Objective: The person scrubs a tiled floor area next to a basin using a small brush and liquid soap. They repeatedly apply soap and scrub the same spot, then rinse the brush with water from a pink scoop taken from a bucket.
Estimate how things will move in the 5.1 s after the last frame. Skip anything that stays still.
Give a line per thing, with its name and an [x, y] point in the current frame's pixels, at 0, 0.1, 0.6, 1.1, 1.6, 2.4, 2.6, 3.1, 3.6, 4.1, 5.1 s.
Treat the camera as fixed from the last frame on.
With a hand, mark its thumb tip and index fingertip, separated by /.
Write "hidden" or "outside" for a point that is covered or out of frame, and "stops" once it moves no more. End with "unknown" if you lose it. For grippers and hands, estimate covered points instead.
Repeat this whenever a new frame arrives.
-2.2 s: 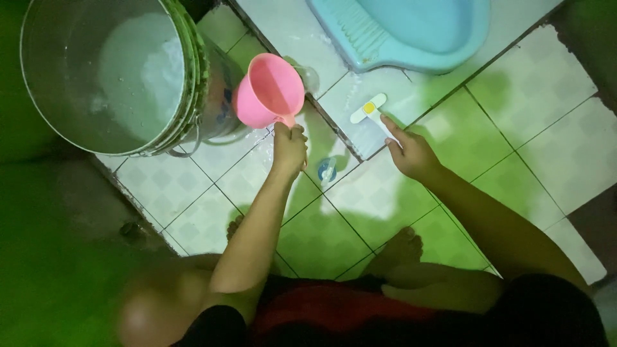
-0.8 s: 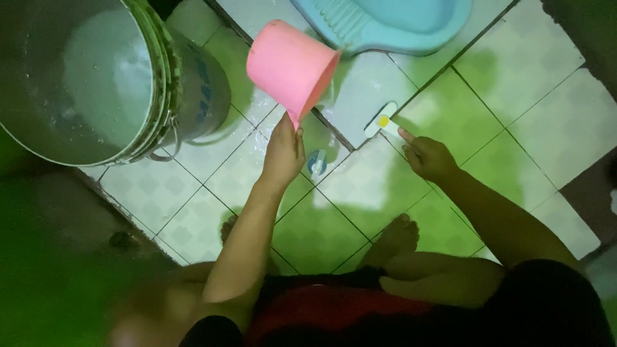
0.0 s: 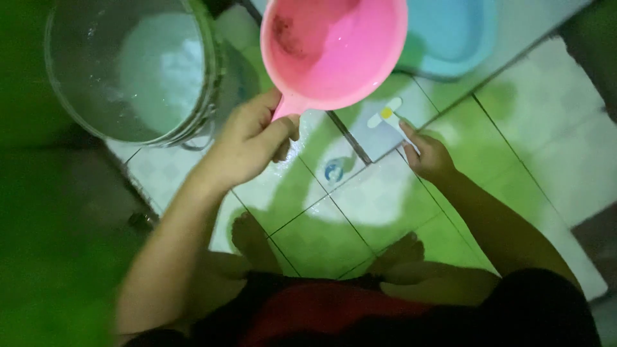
pink plastic water scoop: [331, 50] [267, 38] outside [37, 64] [79, 82] [53, 53] [42, 41] [122, 46] [318, 82] [322, 79] [327, 105]
white scrub brush with yellow dot: [390, 119] [387, 115] [350, 107] [353, 102] [360, 104] [342, 113] [347, 108] [379, 123] [392, 130] [393, 131] [397, 126]
left hand: [291, 123]/[298, 125] [259, 118]/[271, 127] [162, 123]/[182, 125] [156, 122]/[165, 104] [175, 118]/[185, 124] [164, 103]/[185, 104] [170, 116]/[189, 107] [215, 113]/[236, 114] [301, 133]/[296, 119] [299, 129]/[297, 119] [299, 138]/[296, 138]
right hand: [408, 146]/[402, 124] [404, 143]/[399, 120] [370, 126]/[359, 103] [371, 123]/[362, 98] [376, 124]/[369, 100] [361, 134]/[351, 110] [363, 133]/[356, 105] [387, 143]/[393, 127] [406, 147]/[407, 146] [409, 147]/[410, 141] [409, 143]/[413, 153]

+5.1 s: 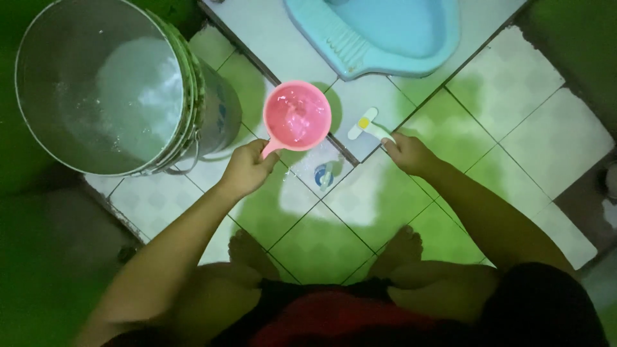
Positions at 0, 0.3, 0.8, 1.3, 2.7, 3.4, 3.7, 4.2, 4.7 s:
pink plastic water scoop: [296, 117] [293, 145] [284, 156] [294, 148] [294, 148] [293, 152] [286, 143] [287, 121] [299, 109]
white scrub brush with yellow dot: [370, 127] [373, 131] [386, 136] [381, 135] [375, 131] [375, 128] [342, 119] [345, 127] [346, 130]
left hand: [275, 152]/[272, 152] [275, 173]/[270, 179] [267, 181]/[255, 186] [282, 155]/[277, 148] [329, 175]/[321, 155] [281, 175]/[276, 187] [278, 171]/[277, 186] [286, 161]/[284, 172] [290, 157]/[284, 162]
right hand: [384, 142]/[390, 151] [389, 144]/[397, 154] [406, 147]/[407, 155] [400, 149]/[401, 158] [393, 145]/[398, 152] [403, 140]/[386, 129] [358, 136]/[345, 120] [359, 144]/[350, 134] [361, 146]/[350, 132]

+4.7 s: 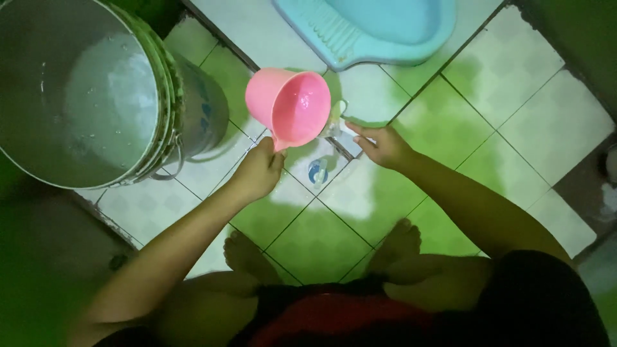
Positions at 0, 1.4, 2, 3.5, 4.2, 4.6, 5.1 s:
pink plastic water scoop: [289, 107] [325, 55] [345, 38] [367, 75] [296, 72] [245, 99] [237, 142]
white scrub brush with yellow dot: [341, 123] [342, 110] [361, 109] hidden [390, 120] [365, 122] [349, 116]
left hand: [283, 154]/[277, 160] [296, 113]/[285, 120] [303, 112]/[293, 114] [303, 112]/[306, 96] [269, 128]/[265, 131] [233, 157]/[240, 171] [243, 182]/[242, 175]
right hand: [358, 140]/[346, 125] [357, 126]/[345, 113] [376, 128]/[374, 115] [377, 123]/[375, 110] [408, 115]/[416, 149] [387, 135]/[380, 126] [369, 136]/[362, 113]

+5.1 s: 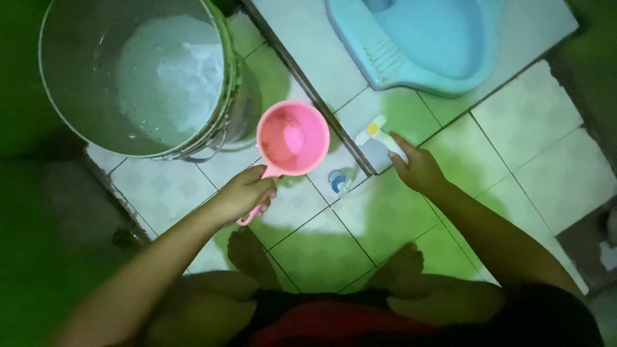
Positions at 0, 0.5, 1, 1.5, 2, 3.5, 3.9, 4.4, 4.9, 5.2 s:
pink plastic water scoop: [292, 140] [289, 163] [282, 168] [287, 165] [296, 163] [292, 161] stops
white scrub brush with yellow dot: [378, 134] [369, 126] [368, 127] [370, 129] [378, 135] [402, 141] [397, 146] [387, 137] [402, 155] [399, 151]
blue liquid soap spray bottle: [338, 181] [338, 181] [338, 181] [338, 181] [338, 181] [338, 181] [338, 181] [338, 181] [339, 186] [343, 195]
left hand: [273, 179]/[269, 172] [270, 194]/[263, 180] [269, 202]/[261, 193] [270, 198]/[264, 189] [283, 193]/[274, 183] [276, 179]/[269, 184] [278, 181]/[274, 193] [313, 212]/[310, 192] [340, 196]/[342, 172] [346, 203]/[347, 184]
right hand: [394, 156]/[391, 134] [384, 145]/[384, 125] [383, 145]/[382, 124] [387, 148]/[385, 127] [392, 154]/[393, 133] [418, 167]/[414, 145] [413, 171]/[407, 151] [400, 162]/[396, 143] [422, 178]/[412, 159] [419, 173]/[410, 156]

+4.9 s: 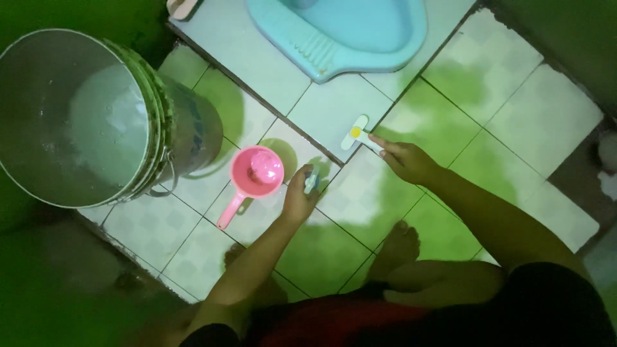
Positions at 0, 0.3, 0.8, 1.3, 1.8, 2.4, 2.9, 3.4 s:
white scrub brush with yellow dot: [362, 136] [359, 133] [349, 132] [351, 125] [332, 129] [360, 133] [355, 134] [347, 129]
blue liquid soap spray bottle: [311, 181] [316, 189] [312, 186] [312, 186] [312, 186] [312, 186] [318, 184] [325, 211]
left hand: [315, 191]/[311, 167] [322, 196]/[319, 177] [258, 208]/[252, 200] [257, 198]/[248, 200] [250, 199]/[248, 205] [236, 217]/[232, 209] [324, 190]/[320, 163] [333, 231]/[320, 197]
right hand: [386, 153]/[372, 137] [383, 149]/[370, 135] [367, 154]/[367, 135] [369, 146]/[369, 129] [353, 147]/[348, 131] [379, 151]/[375, 133] [375, 149]/[371, 133] [368, 145]/[363, 128]

